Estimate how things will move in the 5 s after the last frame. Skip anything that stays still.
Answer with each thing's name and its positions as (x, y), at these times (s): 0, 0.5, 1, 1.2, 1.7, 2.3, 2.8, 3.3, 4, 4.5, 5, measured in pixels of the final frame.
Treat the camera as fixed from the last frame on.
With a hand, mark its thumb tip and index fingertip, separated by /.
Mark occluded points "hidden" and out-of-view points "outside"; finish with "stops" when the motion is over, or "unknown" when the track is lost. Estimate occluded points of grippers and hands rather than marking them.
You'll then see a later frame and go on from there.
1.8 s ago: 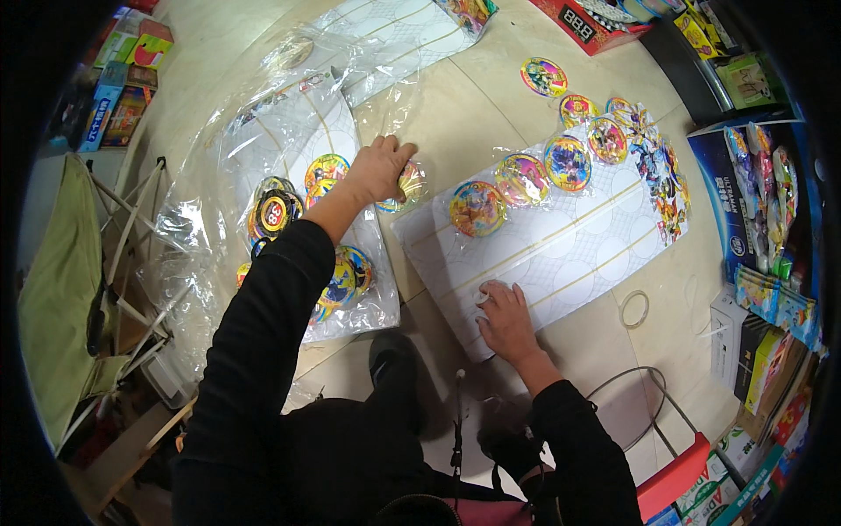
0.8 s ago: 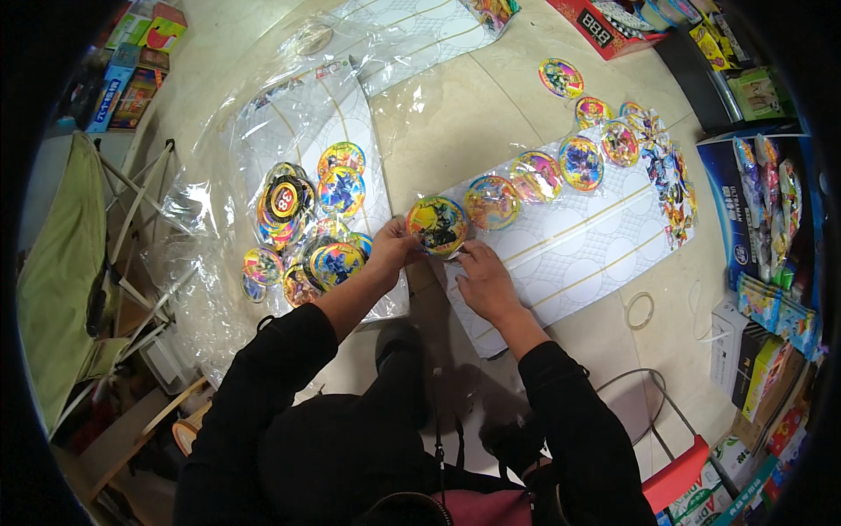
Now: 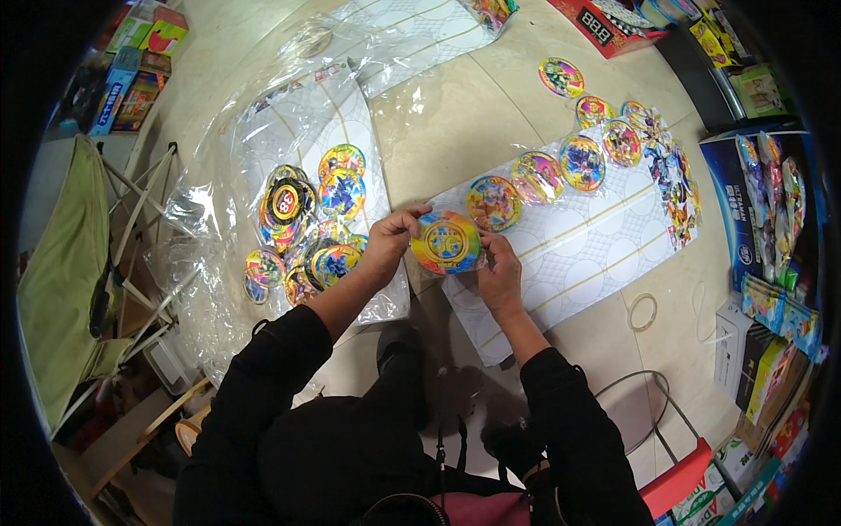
round yellow toy disc with dark figure in clear wrapper: (445, 242) (443, 242) (462, 239) (458, 243) (435, 230) (439, 228) (432, 226) (436, 223) (450, 263) (462, 314) (454, 323)
white display card with cartoon header and row of discs: (559, 238) (559, 238) (559, 238) (559, 238) (559, 238) (559, 238) (559, 238) (559, 238) (574, 243) (575, 238) (567, 240)
left hand: (415, 238)/(414, 235) (409, 238)/(415, 236) (427, 232)/(433, 233) (425, 235)/(428, 236) (412, 241)/(412, 239) (413, 241)/(409, 240) (461, 264)/(465, 224) (453, 247)/(456, 207) (462, 242)/(468, 236) (463, 293)/(469, 283) (455, 307)/(460, 292)
right hand: (479, 255)/(479, 243) (485, 254)/(481, 240) (487, 215)/(485, 216) (485, 209)/(482, 210) (476, 254)/(469, 239) (445, 269)/(440, 242) (445, 286)/(442, 259) (471, 282)/(464, 263) (491, 283)/(496, 265) (449, 359)/(444, 354) (460, 341)/(456, 329)

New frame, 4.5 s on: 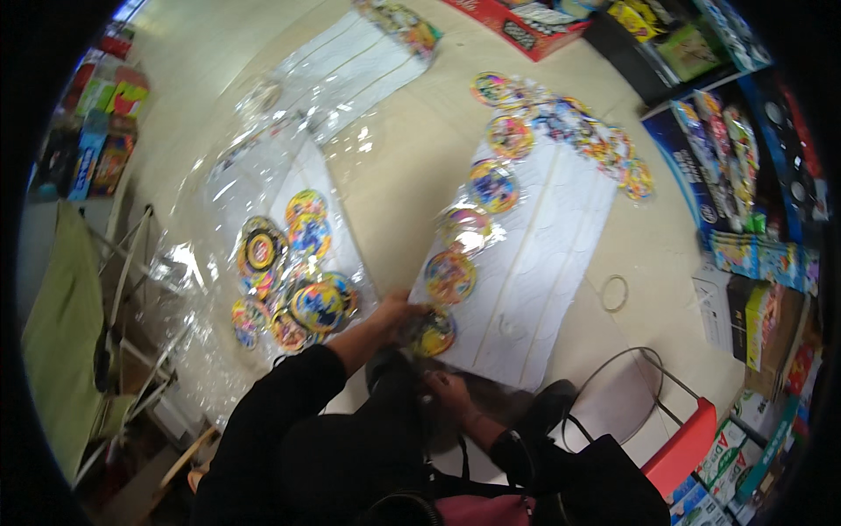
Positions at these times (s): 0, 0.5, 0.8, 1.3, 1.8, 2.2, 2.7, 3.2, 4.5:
round yellow toy disc with dark figure in clear wrapper: (430, 330) (425, 340) (368, 274) (340, 242) stops
white display card with cartoon header and row of discs: (523, 238) (515, 242) (485, 233) (468, 221) (468, 221) (468, 221) (468, 221) (461, 224) (480, 212)
round blue and yellow toy disc in clear wrapper: (493, 187) (493, 187) (493, 187) (493, 187) (473, 153) (525, 236) (553, 305) (559, 290) (559, 290)
left hand: (427, 310)/(432, 301) (423, 325)/(425, 311) (359, 261)/(355, 232) (412, 236)/(413, 194) (414, 243)/(415, 203) (412, 245)/(414, 204) (404, 298)/(414, 274) (368, 312)/(376, 302) (491, 257)/(504, 219)
right hand: (428, 373)/(422, 370) (433, 355)/(429, 345) (399, 362)/(389, 366) (487, 203)/(493, 181) (475, 180)/(510, 162) (533, 238)/(533, 236) (559, 300)/(557, 286) (508, 252)/(503, 235) (537, 195)/(541, 176)

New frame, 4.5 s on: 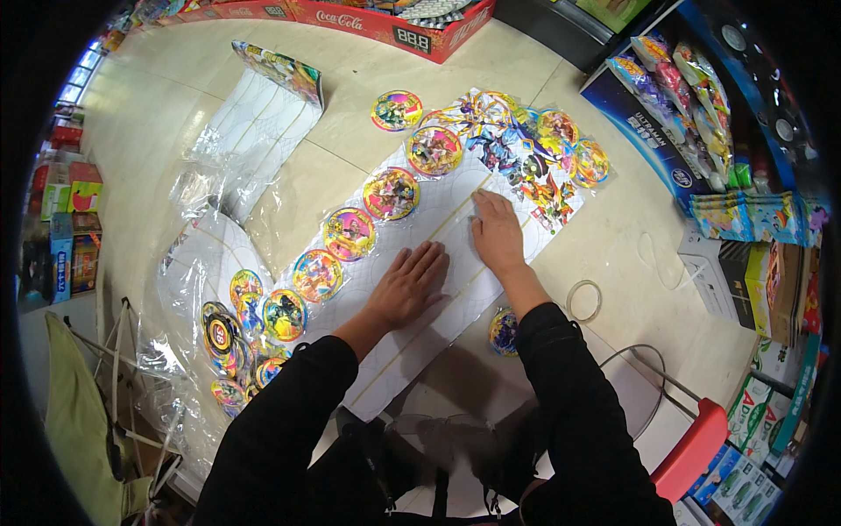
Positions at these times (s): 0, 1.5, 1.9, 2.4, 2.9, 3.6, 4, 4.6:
right hand: (477, 218)/(478, 195) (500, 189)/(500, 184) (500, 189)/(499, 185) (500, 190)/(498, 186) (500, 190)/(499, 185) (499, 190)/(502, 185) (499, 187)/(502, 185) (501, 194)/(500, 183)

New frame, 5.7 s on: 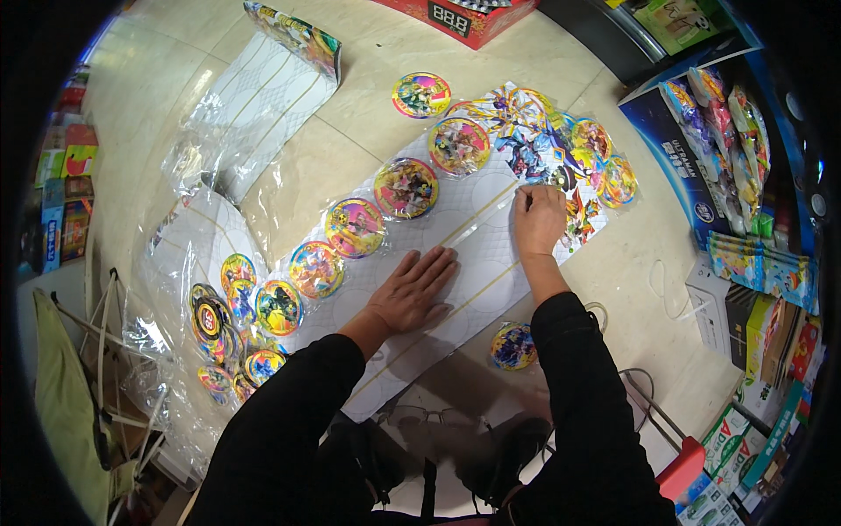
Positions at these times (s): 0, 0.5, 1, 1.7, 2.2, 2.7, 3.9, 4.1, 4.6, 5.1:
right hand: (522, 191)/(526, 192) (518, 195)/(522, 195) (522, 190)/(524, 190) (511, 189)/(528, 181) (518, 196)/(519, 188) (517, 192)/(525, 194) (626, 323)/(620, 322) (625, 311)/(615, 319) (531, 199)/(532, 193) (523, 188)/(523, 179)

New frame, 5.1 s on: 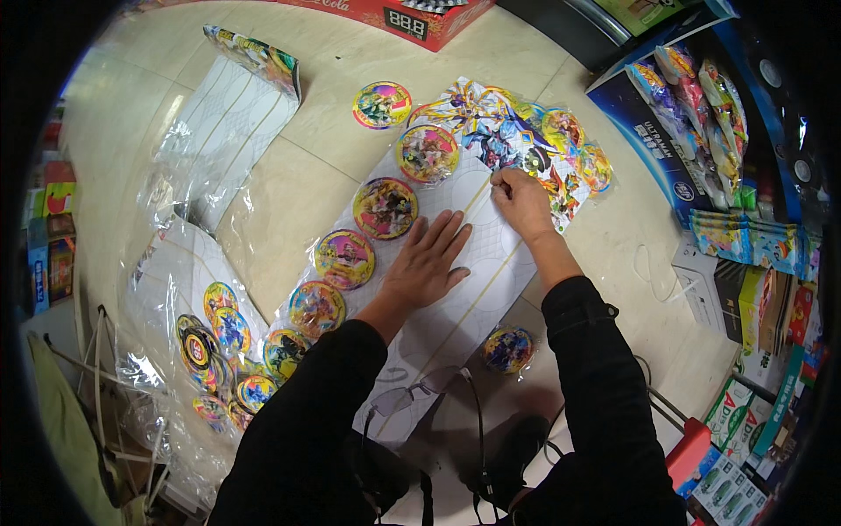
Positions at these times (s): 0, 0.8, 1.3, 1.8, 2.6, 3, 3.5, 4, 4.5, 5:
right hand: (497, 188)/(496, 179) (497, 188)/(496, 180) (494, 187)/(495, 182) (495, 186)/(498, 181) (500, 188)/(502, 182) (499, 189)/(501, 185) (505, 186)/(506, 182) (498, 197)/(498, 194) (494, 208)/(492, 203) (491, 196)/(513, 173)

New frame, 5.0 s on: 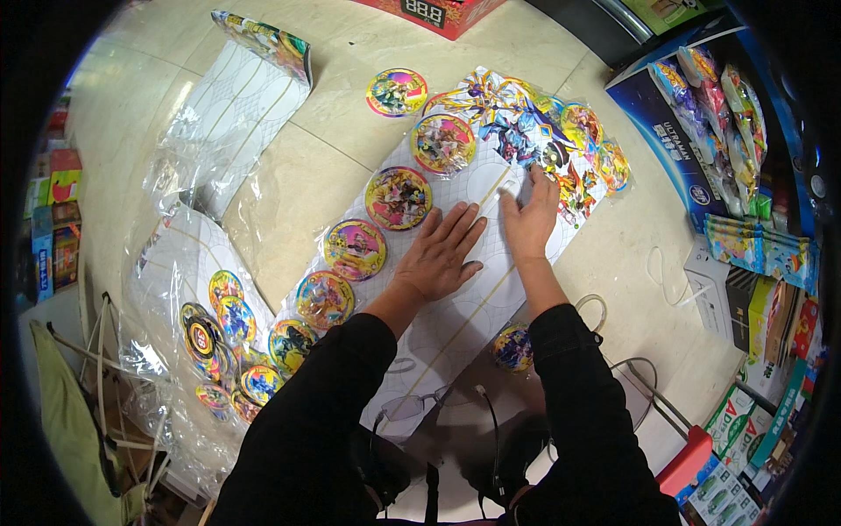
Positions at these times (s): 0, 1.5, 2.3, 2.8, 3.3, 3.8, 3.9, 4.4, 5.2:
round yellow toy disc with dark figure in clear wrapper: (292, 343) (292, 343) (278, 227) (280, 135) (278, 126) stops
white display card with cartoon header and row of discs: (436, 249) (439, 249) (606, 295) (432, 241) (396, 248) stops
right hand: (509, 189)/(533, 166) (567, 211)/(566, 209) (705, 294)/(693, 268) (488, 324)/(469, 315) (430, 362)/(439, 360) (496, 289)/(492, 300) (497, 289)/(492, 298) (498, 292)/(495, 302) (472, 292)/(477, 286)

